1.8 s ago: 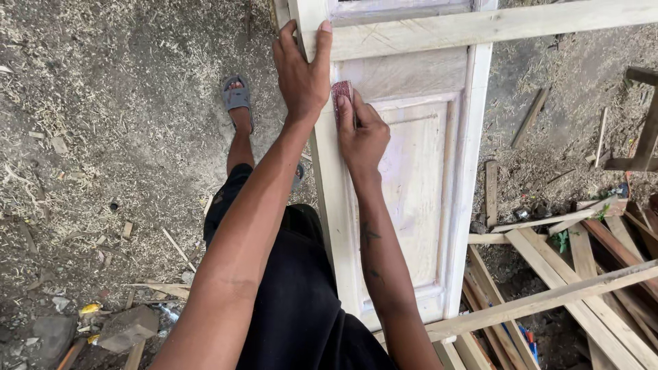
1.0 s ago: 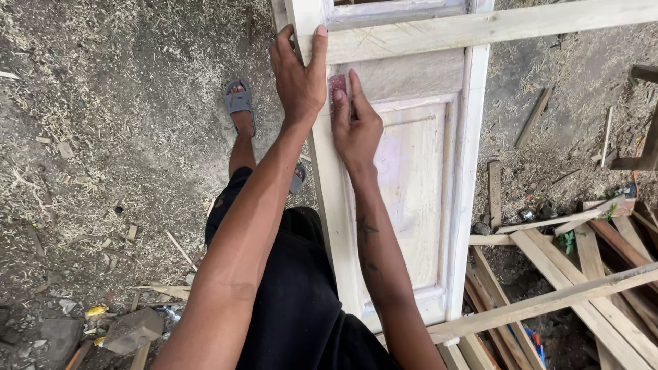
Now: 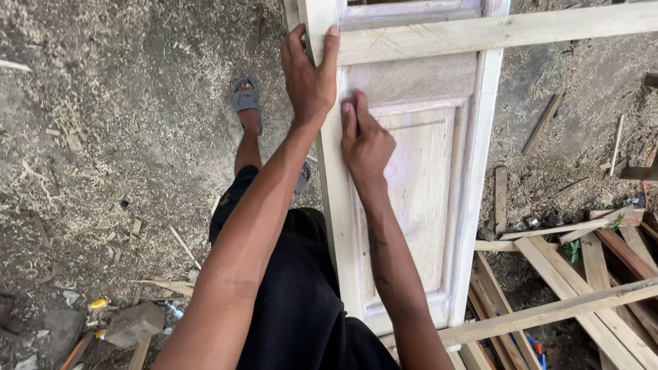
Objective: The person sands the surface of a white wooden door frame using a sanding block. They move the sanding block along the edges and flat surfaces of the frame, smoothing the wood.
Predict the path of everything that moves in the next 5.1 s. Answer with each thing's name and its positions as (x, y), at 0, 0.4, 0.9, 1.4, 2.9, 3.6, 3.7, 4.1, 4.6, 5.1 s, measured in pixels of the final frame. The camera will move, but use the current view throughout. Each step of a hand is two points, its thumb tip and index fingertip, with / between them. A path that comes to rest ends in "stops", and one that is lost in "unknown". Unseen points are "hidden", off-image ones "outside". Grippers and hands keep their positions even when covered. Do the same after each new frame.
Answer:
small reddish sanding block: (351, 102) (352, 113) (351, 100) (346, 94) (352, 116) (342, 107) (342, 110) (341, 119) (339, 110) (336, 105)
left hand: (334, 38)/(303, 27) (334, 42)/(304, 32) (333, 42)/(303, 33) (334, 42)/(304, 33) (333, 38)/(302, 28) (332, 40)/(303, 29) (331, 40)/(303, 31) (332, 39)/(304, 29) (325, 41)/(304, 29) (320, 48)/(302, 30)
right hand: (347, 102)/(358, 88) (349, 109)/(358, 97) (347, 99)/(356, 87) (347, 97)/(355, 84) (352, 122)/(359, 114) (331, 124)/(346, 100) (329, 129)/(346, 104) (335, 135)/(346, 112) (340, 130)/(344, 104) (338, 129)/(341, 104)

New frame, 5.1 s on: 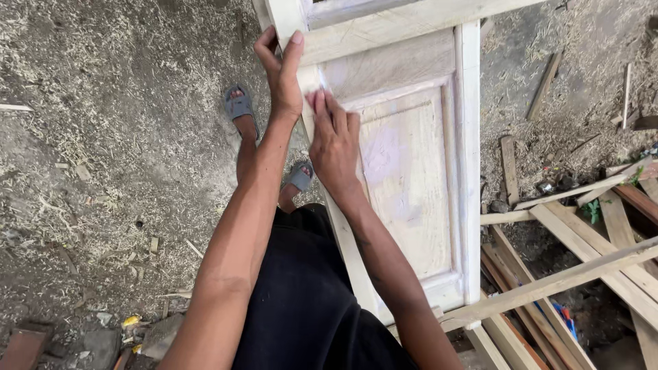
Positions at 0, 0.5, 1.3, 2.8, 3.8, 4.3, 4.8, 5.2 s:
small reddish sanding block: (316, 101) (321, 119) (318, 104) (315, 91) (348, 106) (329, 78) (327, 66) (329, 74)
left hand: (294, 46)/(275, 31) (294, 41)/(278, 27) (298, 39)/(279, 27) (290, 29)/(276, 19) (291, 26)/(274, 17) (292, 23)/(273, 15) (293, 24)/(277, 20) (293, 20)/(275, 14)
right hand: (322, 124)/(320, 98) (322, 129)/(321, 104) (321, 122)/(319, 97) (318, 107)/(316, 80) (359, 113)/(359, 99) (329, 81)/(339, 73) (330, 78)/(336, 69) (329, 77)/(333, 69)

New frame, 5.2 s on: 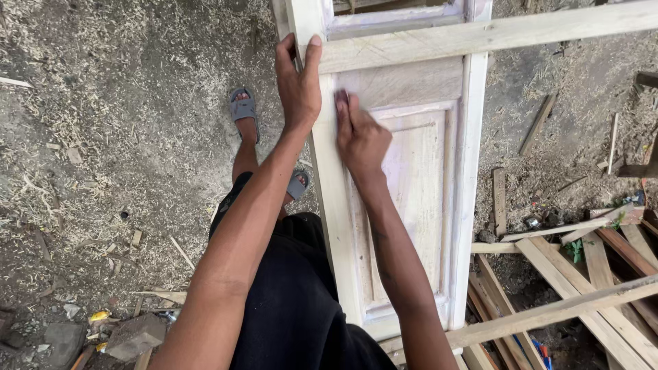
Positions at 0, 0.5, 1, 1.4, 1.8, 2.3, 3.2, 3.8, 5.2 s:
small reddish sanding block: (342, 100) (342, 109) (342, 96) (342, 96) (338, 109) (338, 109) (336, 99) (333, 80) (389, 206)
left hand: (315, 46)/(297, 36) (316, 47)/(298, 37) (315, 45)/(299, 37) (318, 45)/(298, 36) (311, 54)/(292, 46) (313, 47)/(293, 39) (314, 43)/(292, 35) (317, 44)/(294, 37) (354, 135)/(310, 75)
right hand: (342, 103)/(347, 95) (342, 107)/(348, 98) (343, 104)/(348, 96) (342, 101)/(349, 93) (338, 113)/(342, 105) (339, 107)/(343, 98) (336, 103)/(343, 94) (334, 91)/(339, 82) (393, 205)/(400, 198)

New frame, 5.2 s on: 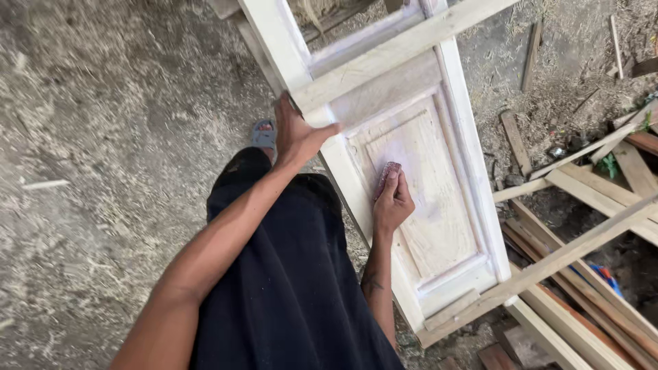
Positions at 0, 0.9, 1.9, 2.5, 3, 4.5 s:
small reddish sanding block: (389, 176) (330, 104) (317, 78) (313, 87) (328, 103) (371, 70)
left hand: (334, 123)/(280, 86) outside outside outside outside outside
right hand: (392, 174)/(397, 166) (331, 106)/(333, 97) (319, 87)/(322, 81) (316, 94)/(319, 89) (324, 101)/(327, 94) (365, 74)/(368, 77)

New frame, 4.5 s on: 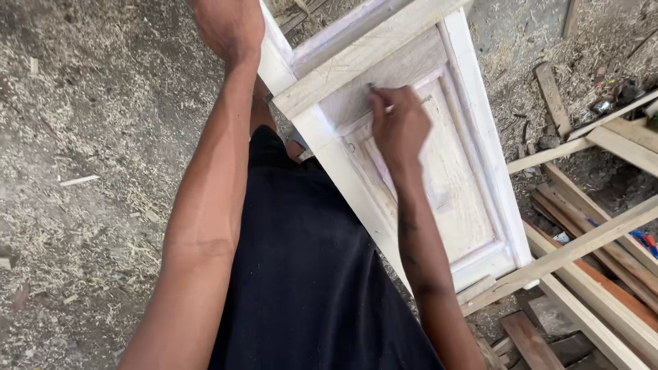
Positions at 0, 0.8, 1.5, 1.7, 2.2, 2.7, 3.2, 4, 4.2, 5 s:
small reddish sanding block: (374, 92) (360, 126) (367, 115) (362, 115) (372, 117) (377, 114) (398, 101) (420, 125) (431, 112) (427, 107)
left hand: outside outside outside outside (363, 142)/(364, 123) (370, 134)/(373, 120) (385, 126)/(390, 109) (500, 18)/outside (485, 21)/outside (483, 19)/outside
right hand: (367, 98)/(371, 101) (362, 128)/(365, 123) (377, 109)/(377, 112) (367, 111)/(371, 119) (370, 112)/(374, 131) (378, 108)/(373, 125) (402, 91)/(395, 107) (430, 118)/(427, 120) (438, 108)/(432, 112) (436, 104)/(424, 109)

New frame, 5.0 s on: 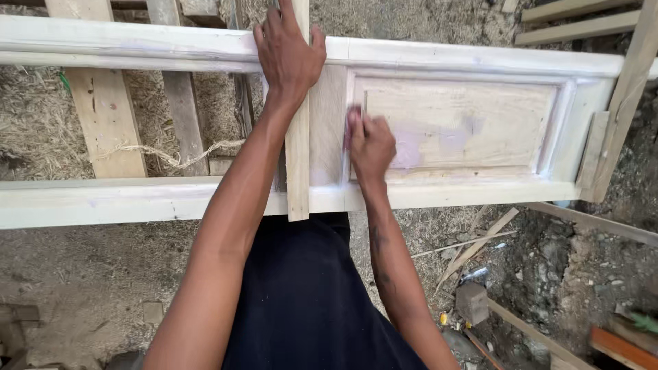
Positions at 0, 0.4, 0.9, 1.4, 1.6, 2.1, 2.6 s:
small reddish sanding block: (354, 120) (354, 82) (352, 92) (358, 93) (355, 151) (358, 127) (360, 142)
left hand: (314, 24)/outside (313, 25)/outside (310, 31)/outside (316, 32)/outside (317, 33)/outside (319, 29)/outside (322, 34)/(294, 8)
right hand: (354, 114)/(356, 121) (353, 87)/(356, 89) (352, 93)/(355, 97) (356, 98)/(358, 106) (356, 136)/(358, 136) (358, 118)/(362, 125) (361, 129)/(363, 132)

